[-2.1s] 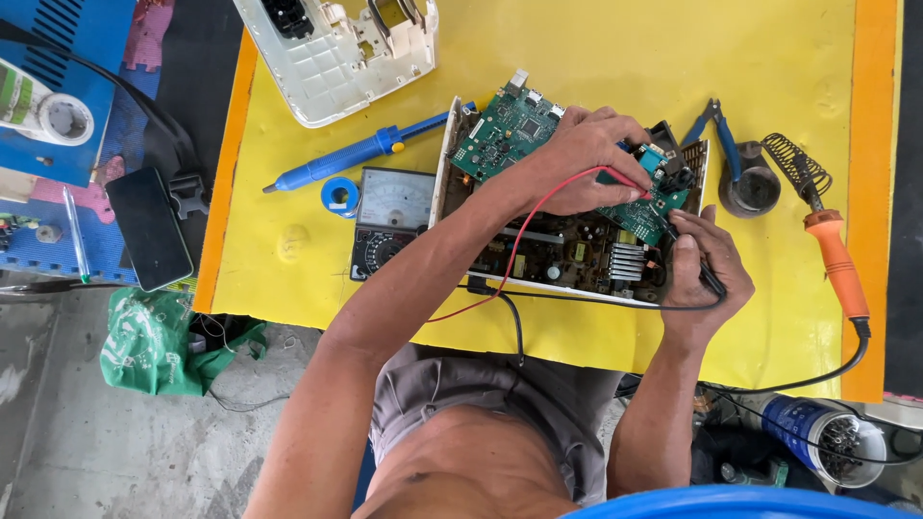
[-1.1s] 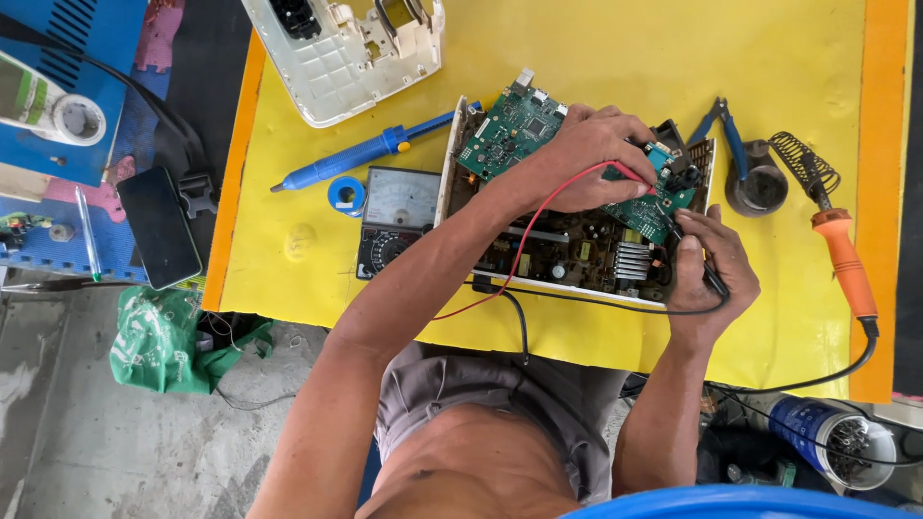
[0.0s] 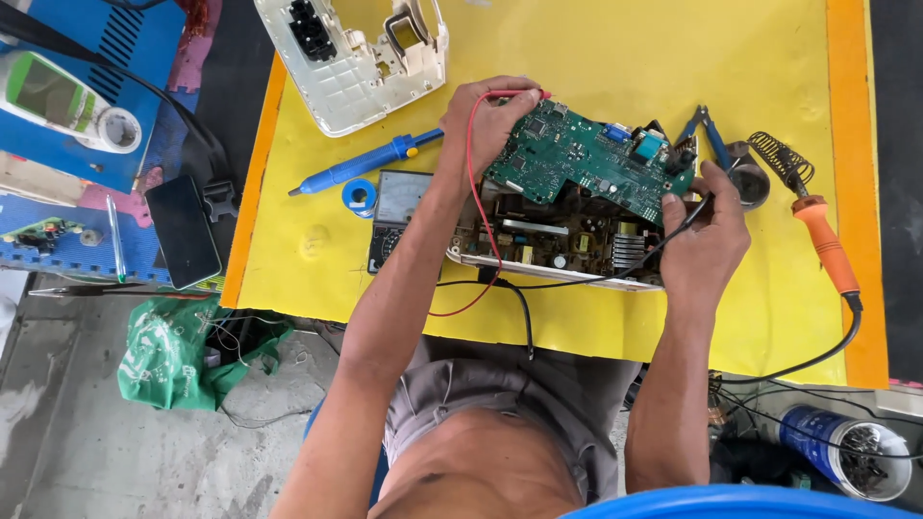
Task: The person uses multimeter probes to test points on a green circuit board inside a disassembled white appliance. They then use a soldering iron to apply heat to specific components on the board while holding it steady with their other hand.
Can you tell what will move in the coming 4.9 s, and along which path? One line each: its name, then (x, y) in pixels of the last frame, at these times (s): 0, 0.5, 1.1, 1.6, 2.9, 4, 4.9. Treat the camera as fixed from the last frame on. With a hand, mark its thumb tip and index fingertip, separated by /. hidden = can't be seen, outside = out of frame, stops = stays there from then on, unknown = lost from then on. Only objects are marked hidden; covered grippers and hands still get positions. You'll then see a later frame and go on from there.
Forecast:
green circuit board: (587, 160) (583, 157) (588, 159) (596, 167) (588, 208) (579, 213) (582, 171)
red multimeter probe: (519, 94) (515, 104) (520, 113) (517, 107) (511, 151) (512, 161) (399, 161)
black multimeter probe: (702, 203) (702, 187) (706, 198) (732, 220) (705, 269) (705, 264) (718, 244)
left hand: (538, 95)/(539, 93) (528, 108)/(530, 89) (529, 119)/(532, 99) (525, 111)/(530, 92) (518, 159)/(520, 137) (519, 167)/(523, 143) (415, 139)/(442, 147)
right hand: (672, 200)/(703, 165) (689, 177)/(707, 142) (690, 186)/(711, 153) (705, 191)/(733, 174) (698, 273)/(683, 255) (683, 249)/(681, 245) (693, 239)/(710, 226)

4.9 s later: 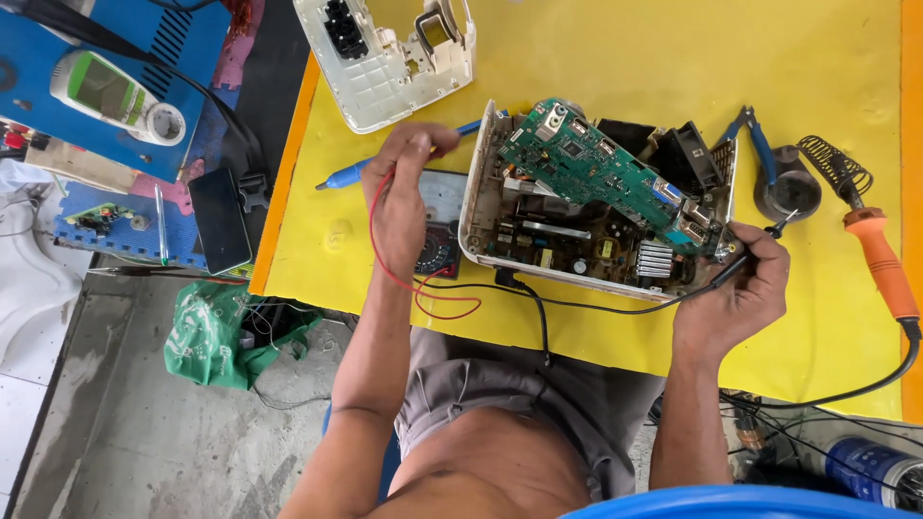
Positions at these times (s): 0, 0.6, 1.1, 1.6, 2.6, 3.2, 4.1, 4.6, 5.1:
green circuit board: (603, 173) (603, 176) (606, 174) (604, 191) (575, 237) (579, 232) (573, 237) stops
red multimeter probe: (408, 159) (495, 193) (490, 184) (500, 190) (454, 232) (463, 244) (463, 304) (485, 365) (468, 188)
black multimeter probe: (748, 255) (748, 254) (748, 255) (746, 264) (697, 305) (671, 297) (660, 362) (515, 374) (460, 179)
left hand: (423, 137)/(452, 146) (498, 179)/(503, 177) (498, 179)/(507, 167) (499, 186)/(487, 181) (474, 226)/(474, 200) (482, 230)/(479, 199) (488, 267)/(494, 252) (518, 343)/(525, 326) (483, 153)/(484, 147)
right hand: (721, 248)/(740, 236) (727, 251)/(742, 237) (733, 244)/(744, 245) (742, 251)/(739, 243) (669, 293)/(662, 293) (655, 291)/(642, 288) (632, 351)/(639, 330) (542, 381)/(530, 373) (891, 267)/(887, 256)

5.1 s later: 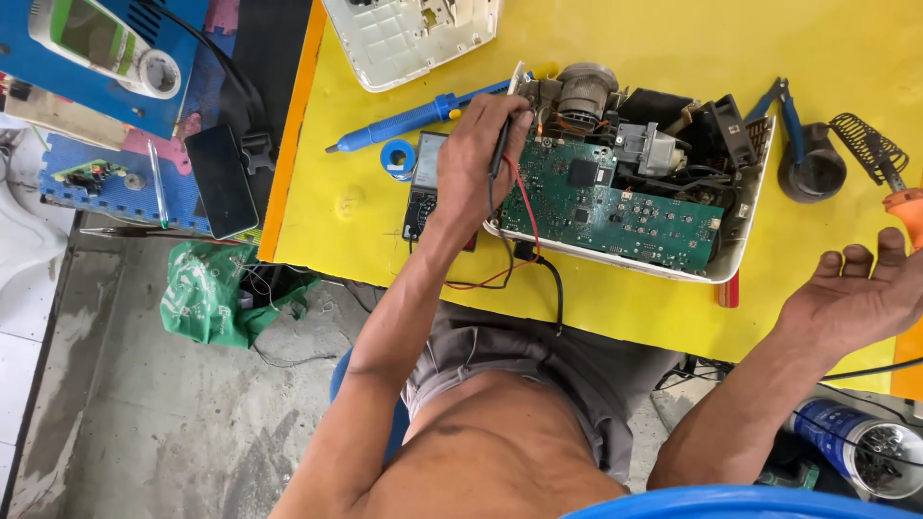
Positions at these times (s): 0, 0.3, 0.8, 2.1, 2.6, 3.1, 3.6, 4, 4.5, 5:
red multimeter probe: (511, 156) (474, 142) (487, 109) (464, 98) stops
black multimeter probe: (500, 146) (462, 134) (483, 100) (484, 140) stops
orange soldering iron: (909, 213) (842, 215) (722, 217) (713, 214) (683, 229) (546, 255) (599, 248) (716, 246) (742, 255) (763, 285)
strand of solder wire: hidden hidden hidden hidden (389, 240) (488, 251) (549, 241) (543, 207) (546, 196) (629, 204)
left hand: (526, 117)/(526, 110) (492, 103)/(500, 94) (503, 86)/(497, 59) (413, 247)/(405, 270) (384, 222)/(390, 244) (479, 232)/(484, 246) (550, 252)/(556, 232) (540, 210)/(542, 205) (546, 198)/(543, 199) (633, 203)/(623, 205)
right hand: outside/(920, 240) (912, 284)/(886, 299) (715, 222)/(729, 198) (702, 233)/(722, 203) (642, 245)/(658, 229) (517, 268)/(526, 257) (566, 253)/(581, 247) (697, 255)/(711, 238) (735, 258)/(753, 243) (763, 280)/(765, 278)

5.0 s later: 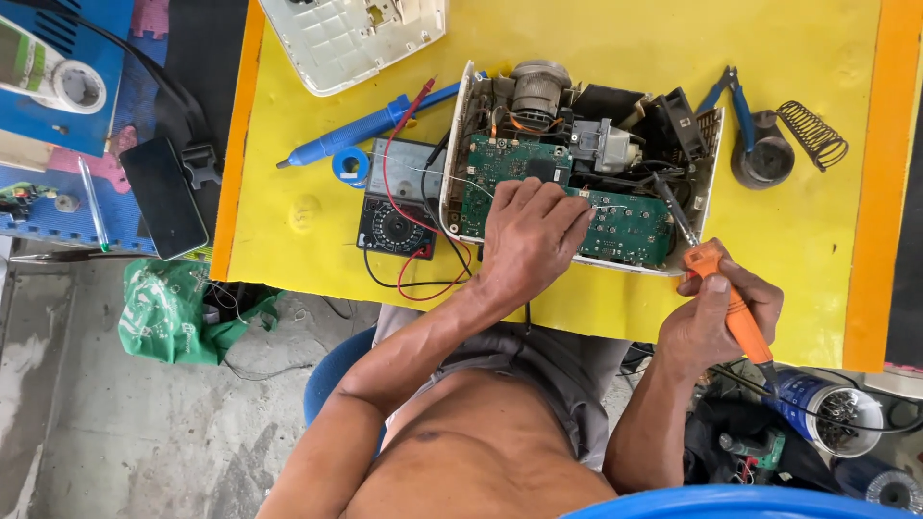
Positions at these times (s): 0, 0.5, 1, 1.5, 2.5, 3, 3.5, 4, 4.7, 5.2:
green circuit board: (565, 206) (565, 206) (565, 206) (565, 206) (565, 206) (562, 207) (564, 207) (565, 204) (568, 178) (556, 217)
orange soldering iron: (721, 284) (732, 300) (732, 299) (726, 294) (721, 242) (706, 232) (713, 229) (709, 221) (738, 217) (744, 249)
strand of solder wire: (588, 209) (606, 206) (607, 207) (607, 207) (611, 207) (614, 213) (617, 207) (579, 203) (612, 175) (606, 172)
open white projector chassis: (581, 170) (581, 170) (581, 170) (581, 170) (581, 170) (581, 170) (581, 170) (581, 167) (583, 145) (575, 145)
left hand: (592, 207)/(582, 210) (607, 205)/(592, 215) (605, 204)/(589, 218) (604, 206)/(588, 222) (611, 207)/(601, 210) (615, 210)/(608, 211) (614, 206)/(605, 211) (577, 205)/(569, 202) (612, 171)/(604, 174) (603, 175)/(594, 175)
right hand: (720, 279)/(723, 275) (744, 284)/(739, 293) (740, 280)/(737, 291) (736, 274)/(735, 286) (676, 241)/(724, 225) (659, 238)/(707, 213) (671, 233)/(715, 208) (681, 221)/(714, 204) (723, 225)/(736, 201) (755, 236)/(749, 239)

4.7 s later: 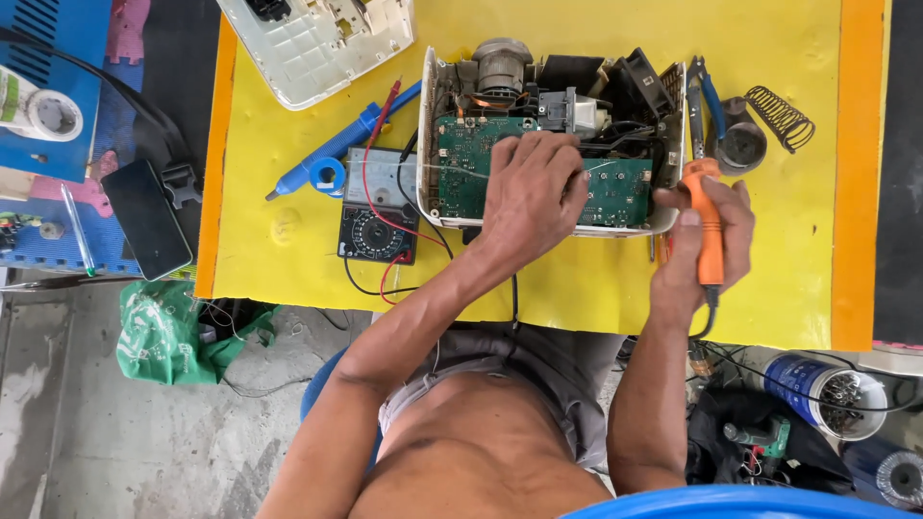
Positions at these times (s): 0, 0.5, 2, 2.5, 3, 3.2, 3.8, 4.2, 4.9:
green circuit board: (539, 177) (531, 213) stops
orange soldering iron: (705, 206) (718, 238) (712, 285) (707, 295) (720, 291) (726, 276) (710, 290) stops
strand of solder wire: (583, 172) (578, 170) (577, 213) stops
open white projector chassis: (551, 144) (547, 144) (547, 176) stops
left hand: (582, 168)/(575, 172) (575, 172)/(567, 174) (575, 212)/(561, 219) stops
right hand: (690, 214)/(702, 190) (727, 224)/(722, 227) (733, 277)/(717, 280) (720, 285)/(708, 296) (735, 279)/(726, 283) (694, 279)/(738, 259) (718, 274)/(718, 283) (715, 268)/(714, 277) (717, 276)/(721, 285)

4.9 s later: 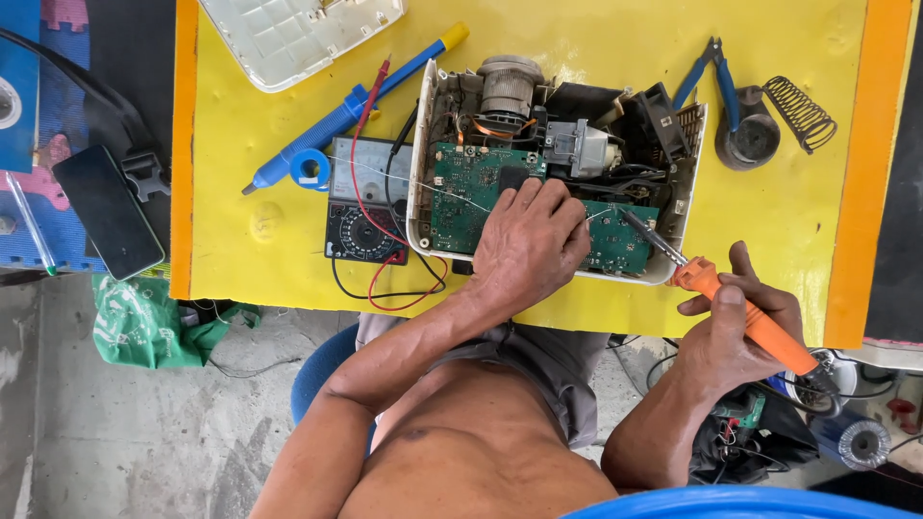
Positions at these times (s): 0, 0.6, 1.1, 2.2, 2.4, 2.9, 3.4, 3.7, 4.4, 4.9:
orange soldering iron: (725, 298) (722, 295) (725, 298) (780, 312) (755, 312) (666, 296) (627, 278) (660, 264) (690, 287) (837, 278)
strand of solder wire: (587, 219) (587, 218) (588, 218) (589, 218) (588, 220) (585, 276) (562, 274) (514, 230) stops
left hand: (580, 217)/(567, 224) (586, 216)/(569, 221) (585, 217)/(568, 222) (587, 219)/(570, 224) (585, 218)/(569, 227) (590, 273)/(583, 271) (561, 270)/(559, 267) (515, 229)/(508, 232) stops
right hand: (735, 287)/(735, 292) (732, 283)/(730, 286) (737, 291)/(737, 291) (796, 308)/(788, 309) (766, 305)/(763, 304) (623, 299)/(647, 282) (600, 274)/(608, 267) (625, 259)/(645, 250) (674, 287)/(697, 274) (837, 262)/(837, 266)

